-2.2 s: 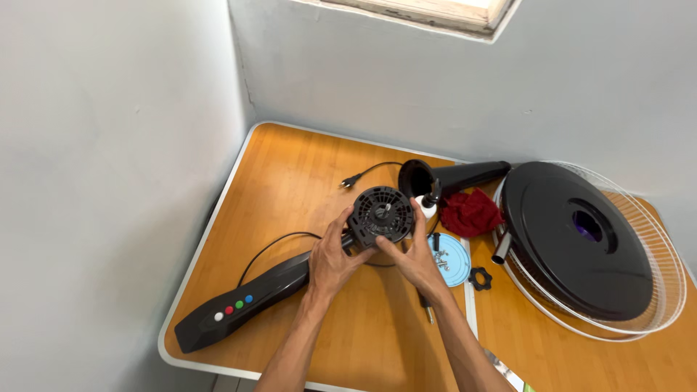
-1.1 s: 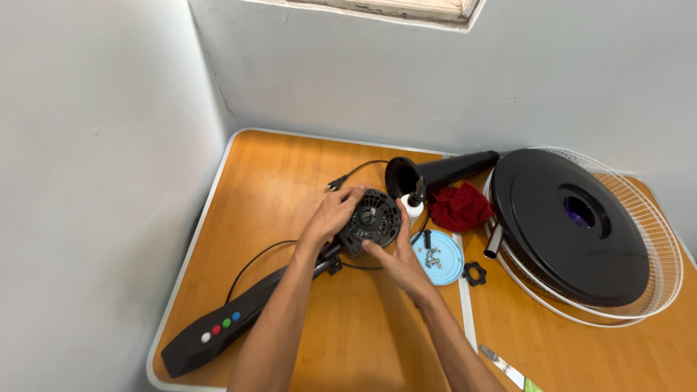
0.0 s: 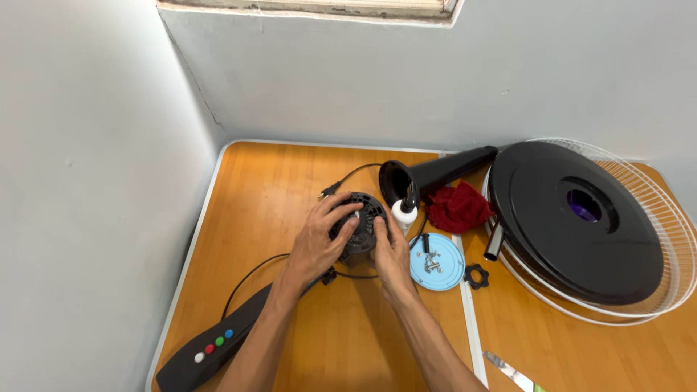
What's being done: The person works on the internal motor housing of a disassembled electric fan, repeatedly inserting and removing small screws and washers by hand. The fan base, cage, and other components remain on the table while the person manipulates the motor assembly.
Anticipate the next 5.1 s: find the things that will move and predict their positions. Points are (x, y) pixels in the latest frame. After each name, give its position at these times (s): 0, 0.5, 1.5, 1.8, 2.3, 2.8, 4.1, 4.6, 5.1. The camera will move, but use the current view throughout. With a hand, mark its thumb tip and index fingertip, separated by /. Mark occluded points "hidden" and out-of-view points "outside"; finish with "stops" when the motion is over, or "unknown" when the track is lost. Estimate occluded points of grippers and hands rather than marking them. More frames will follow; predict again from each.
black fan motor housing with control column: (360, 225) (358, 219) (343, 212) (345, 215) (350, 218) (344, 219) (340, 223) (337, 223) (333, 230)
left hand: (357, 220)/(358, 205) (350, 208)/(353, 205) (332, 196)/(336, 194) (335, 202)/(338, 198) (344, 208)/(344, 207) (345, 213)/(342, 202) (357, 254)/(311, 210) (353, 258)/(308, 219) (348, 258)/(309, 219)
right hand: (380, 216)/(379, 204) (368, 253)/(387, 225) (347, 255)/(373, 221) (345, 262)/(370, 213) (349, 260)/(375, 214) (362, 227)/(365, 195) (349, 216)/(351, 205) (339, 253)/(333, 200) (346, 257)/(303, 218)

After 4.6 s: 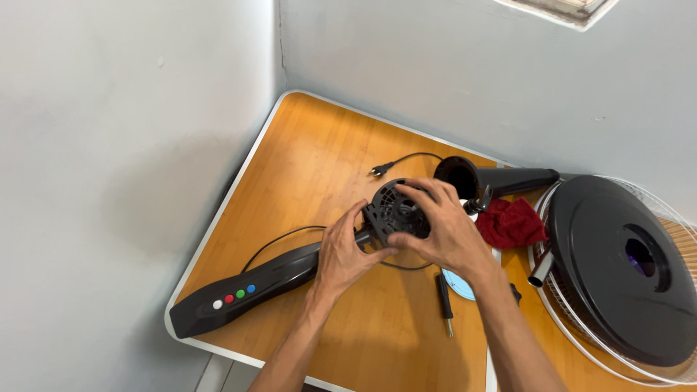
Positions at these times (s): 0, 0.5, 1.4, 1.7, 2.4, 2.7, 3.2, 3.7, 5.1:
black fan motor housing with control column: (394, 215) (386, 220) (398, 205) (401, 205) (401, 213) (412, 222) stops
left hand: (397, 254)/(363, 201) (390, 252)/(362, 201) (383, 250)/(362, 190) (383, 245)/(365, 187) (393, 252)/(369, 194) (424, 258)/(394, 185) (413, 187)/(414, 189) (412, 186)/(416, 179) (418, 261)/(422, 201)
right hand: (391, 246)/(401, 190) (395, 251)/(362, 199) (399, 249)/(387, 236) (398, 247)/(389, 237) (440, 232)/(442, 224) (438, 217)/(440, 212) (440, 213)/(436, 213) (438, 224)/(435, 213) (421, 224)/(423, 217)

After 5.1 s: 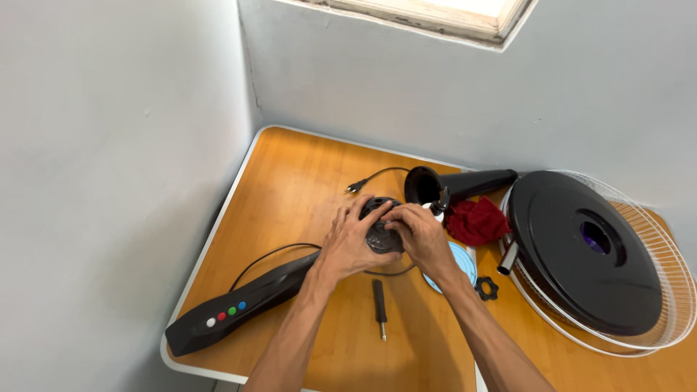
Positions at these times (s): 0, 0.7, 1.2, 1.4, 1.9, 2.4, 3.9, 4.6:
left hand: (393, 259)/(388, 205) (397, 265)/(386, 215) (371, 290)/(338, 208) (322, 289)/(321, 246) (312, 261)/(330, 231) (377, 265)/(372, 201) (375, 267)/(366, 201) (370, 258)/(367, 206)
right hand: (390, 225)/(390, 218) (391, 217)/(388, 211) (392, 220)/(394, 215) (395, 221)/(397, 216) (401, 219)/(402, 216) (402, 217)/(402, 214) (402, 227)/(405, 220) (371, 259)/(371, 207)

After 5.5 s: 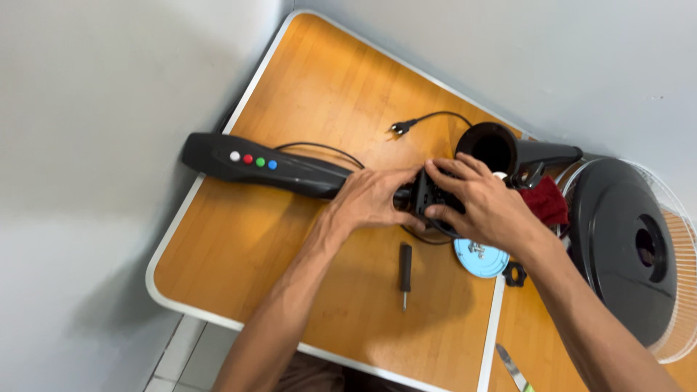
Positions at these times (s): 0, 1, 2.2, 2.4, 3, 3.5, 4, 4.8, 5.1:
left hand: (418, 227)/(422, 169) (414, 225)/(427, 160) (472, 166)/(461, 173) (468, 167)/(461, 176) (466, 171)/(460, 175) (466, 172)/(460, 175) (469, 173)/(454, 176) (419, 112)/(408, 151) (424, 128)/(409, 151)
right hand: (424, 215)/(426, 163) (488, 202)/(490, 191) (484, 192)/(467, 177) (484, 194)/(470, 175) (472, 224)/(478, 183) (459, 225)/(475, 189) (450, 223)/(461, 202) (447, 221)/(457, 204) (445, 217)/(456, 197)

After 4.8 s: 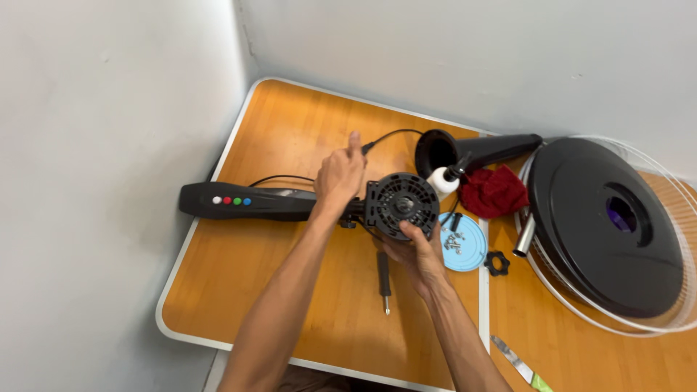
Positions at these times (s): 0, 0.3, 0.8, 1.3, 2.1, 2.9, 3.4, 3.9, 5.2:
black fan motor housing with control column: (401, 206) (404, 205) (404, 205) (394, 199) (408, 188) (408, 189) (409, 196) (403, 196) (410, 196)
left hand: (358, 136)/(365, 171) (367, 148)/(365, 171) (368, 168)/(368, 178) (363, 174)/(362, 180) (411, 221)/(406, 162) (426, 208)/(408, 172) (424, 219)/(402, 162) (412, 211)/(401, 172) (418, 235)/(397, 159)
right hand: (403, 225)/(418, 208) (402, 222)/(414, 202) (400, 221)/(412, 204) (405, 225)/(416, 202) (383, 228)/(438, 182) (381, 220)/(436, 178) (384, 225)/(434, 182) (422, 211)/(431, 190) (414, 203)/(430, 184)

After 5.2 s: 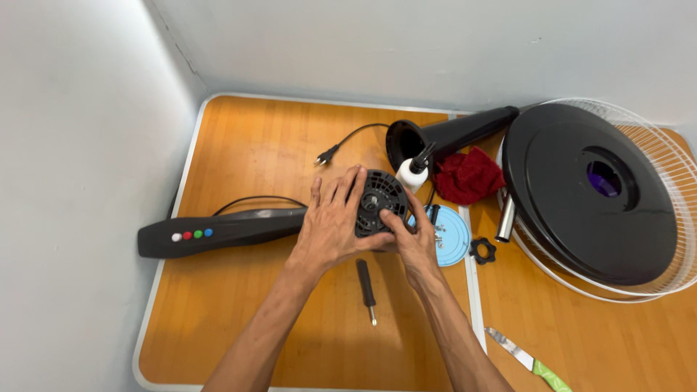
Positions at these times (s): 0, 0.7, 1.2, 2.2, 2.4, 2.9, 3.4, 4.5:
black fan motor housing with control column: (378, 204) (373, 208) (377, 208) (368, 215) (369, 213) (369, 212) (369, 208) (367, 203)
left hand: (390, 243)/(357, 168) (389, 247)/(359, 173) (392, 247)/(360, 176) (394, 177)/(373, 195) (393, 177)/(371, 196) (326, 188)/(326, 201) (335, 194)/(331, 192) (346, 230)/(334, 208)
right hand: (382, 211)/(398, 187) (390, 184)/(377, 185) (390, 172)/(372, 183) (393, 185)/(376, 195) (393, 184)/(375, 195) (394, 183)/(370, 194) (389, 178)/(368, 192) (386, 174)/(367, 189)

